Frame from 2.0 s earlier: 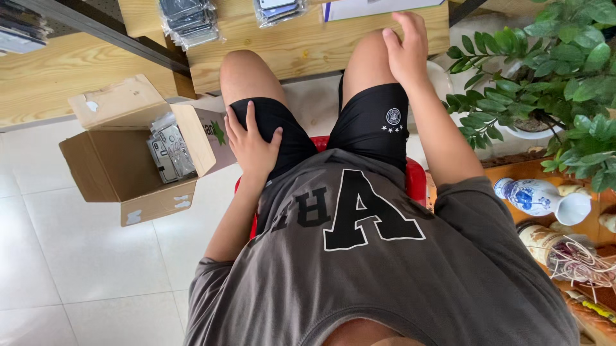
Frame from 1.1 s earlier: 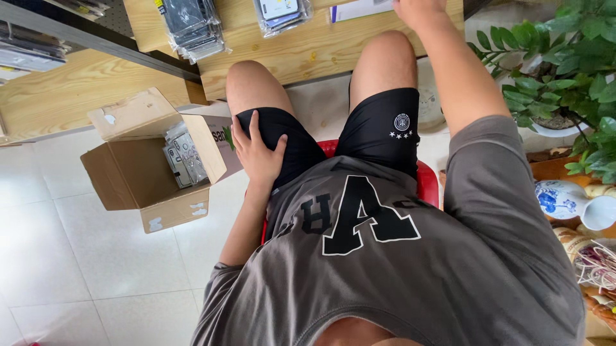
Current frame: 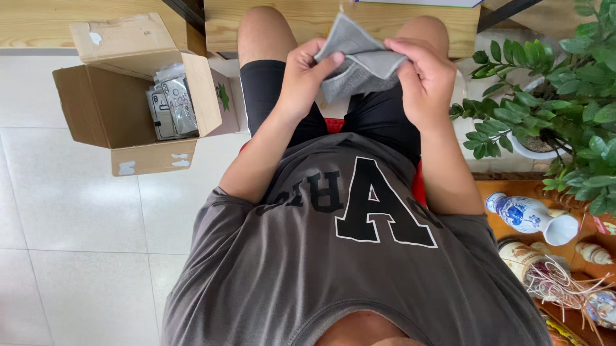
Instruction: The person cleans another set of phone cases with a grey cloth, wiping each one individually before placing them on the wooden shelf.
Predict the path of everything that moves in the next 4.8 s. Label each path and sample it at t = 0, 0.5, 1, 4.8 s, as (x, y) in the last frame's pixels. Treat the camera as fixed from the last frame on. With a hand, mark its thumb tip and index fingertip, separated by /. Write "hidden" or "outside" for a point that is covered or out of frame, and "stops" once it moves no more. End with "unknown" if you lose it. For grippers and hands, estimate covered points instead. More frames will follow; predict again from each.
grey cleaning cloth: (356, 60) (340, 73) (338, 82) hidden
left hand: (341, 59)/(335, 63) (281, 51)/(282, 50) (285, 68)/(294, 74) (248, 7)/(247, 3)
right hand: (404, 62)/(392, 50) (403, 117)/(390, 107) (365, 95)/(365, 88) unknown

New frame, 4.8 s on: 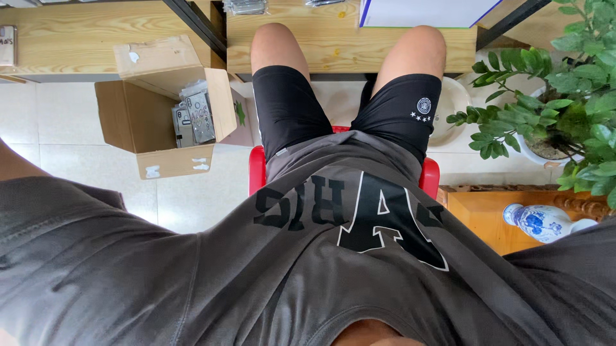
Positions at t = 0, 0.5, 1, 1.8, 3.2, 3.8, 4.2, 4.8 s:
grey cleaning cloth: hidden hidden (348, 37) (339, 28) (359, 61) (349, 73) (351, 74) (380, 48)
bagged white phone case with yellow print: hidden hidden hidden hidden hidden outside (307, 10) (313, 28)

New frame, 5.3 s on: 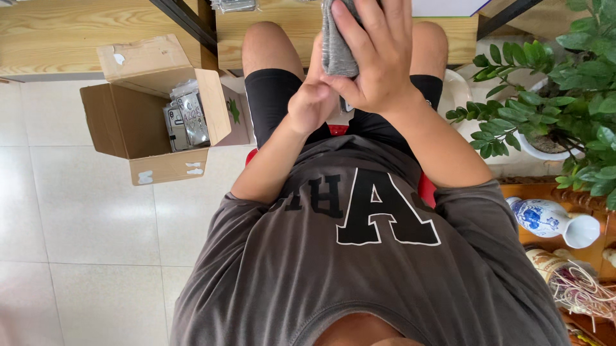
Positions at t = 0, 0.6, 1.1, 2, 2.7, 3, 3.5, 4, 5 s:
grey cleaning cloth: (339, 40) (353, 49) (411, 34) (361, 33) (353, 99) (387, 47) (343, 55) (367, 84) (356, 98)
bagged white phone case with yellow print: (327, 18) (336, 17) (352, 54) (344, 33) (317, 31) (357, 71) (338, 17) (320, 43) (324, 42)
left hand: (329, 92)/(339, 32) (329, 34)/outside (352, 71)/(340, 22) (329, 87)/(342, 41) (288, 19)/outside (344, 68)/(361, 14) (299, 44)/(325, 4) (312, 35)/outside (310, 30)/(301, 6)
right hand: (325, 77)/(337, 12) (337, 103)/(323, 79) (423, 49)/(418, 31) (334, 99)/(345, 29) (377, 111)/(374, 68) (383, 76)/(395, 9) (313, 125)/(300, 86) (399, 84)/(391, 56) (374, 87)/(370, 67)

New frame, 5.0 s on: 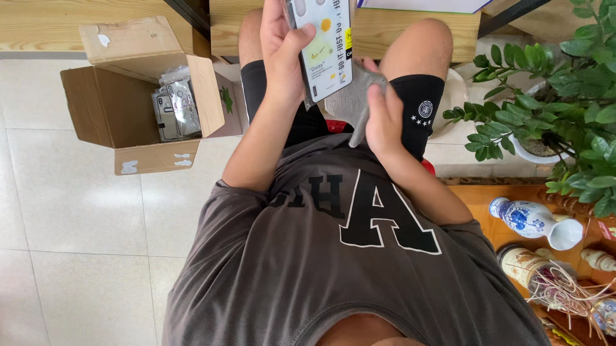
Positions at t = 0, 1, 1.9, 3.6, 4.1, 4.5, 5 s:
grey cleaning cloth: (354, 100) (375, 35) (372, 33) (377, 95) (332, 47) (351, 63) (362, 80)
bagged white phone case with yellow print: (325, 43) (346, 106) (349, 110) (302, 37) (332, 92) (332, 65) (331, 30)
left hand: (312, 30)/(303, 4) (343, 114)/(355, 28) (344, 120)/(352, 33) outside/(238, 12) (314, 12)/(318, 21) unknown
right hand: (373, 90)/(370, 68) (380, 51)/(381, 11) (381, 49)/(373, 15) (422, 72)/(399, 56) (332, 90)/(318, 56) (353, 103)/(348, 75) (383, 56)/(381, 34)

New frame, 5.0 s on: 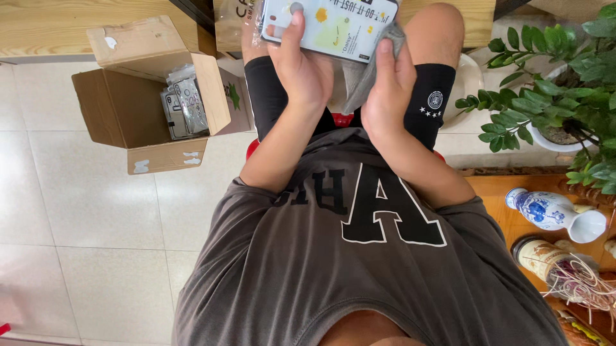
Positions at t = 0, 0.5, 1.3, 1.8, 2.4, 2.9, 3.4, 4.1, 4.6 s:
grey cleaning cloth: (366, 75) (367, 41) (344, 65) (417, 39) (357, 64) (372, 68) (431, 55) (388, 74) (347, 89)
bagged white phone case with yellow print: (332, 25) (324, 37) (343, 110) (347, 77) (358, 76) (360, 109) (359, 86) (362, 102) hidden
left hand: (298, 20)/(288, 3) (289, 17)/(337, 6) (333, 75)/(369, 62) (334, 86)/(351, 33) (315, 76)/(349, 46) (371, 135)/(374, 79) (347, 108)/(359, 44) (353, 126)/(369, 79) (367, 113)/(372, 97)
right hand: (387, 49)/(385, 25) (362, 90)/(366, 71) (340, 88)/(338, 20) (487, 27)/outside (331, 130)/(327, 71) (399, 72)/(391, 16) (467, 63)/(452, 18) (412, 29)/(366, 40) (371, 90)/(348, 55)

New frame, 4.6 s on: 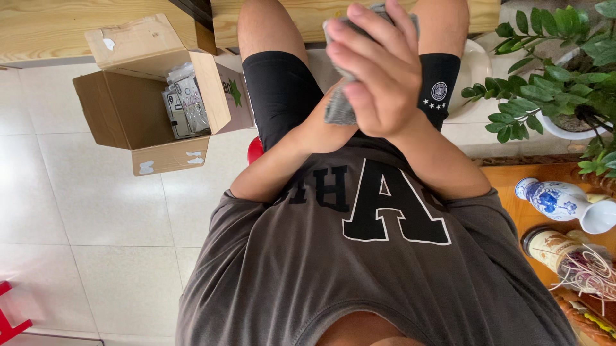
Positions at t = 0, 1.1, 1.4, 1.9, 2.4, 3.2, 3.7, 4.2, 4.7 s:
grey cleaning cloth: (345, 82) (359, 97) (361, 93) (382, 52) (413, 53) (364, 68) (393, 52) (377, 64) (315, 60)
bagged white phone case with yellow print: hidden (314, 39) (341, 52) (353, 78) (346, 96) (325, 54) (357, 62) (347, 44) (383, 28)
left hand: (368, 105)/(373, 88) (306, 55)/(265, 0) (343, 83)/(313, 7) (350, 103)/(348, 26) (334, 102)/(342, 81) (319, 50)/(313, 11) (362, 150)/(332, 40) (338, 77)/(330, 36) (347, 71)/(344, 49)
right hand: (369, 82)/(345, 46) (391, 54)/(388, 72) (384, 44)/(370, 60) (421, 1)/(400, 26) (432, 2)/outside (363, 75)/(364, 67) (377, 67)/(381, 51) (393, 69)/(389, 61) (324, 124)/(314, 95)

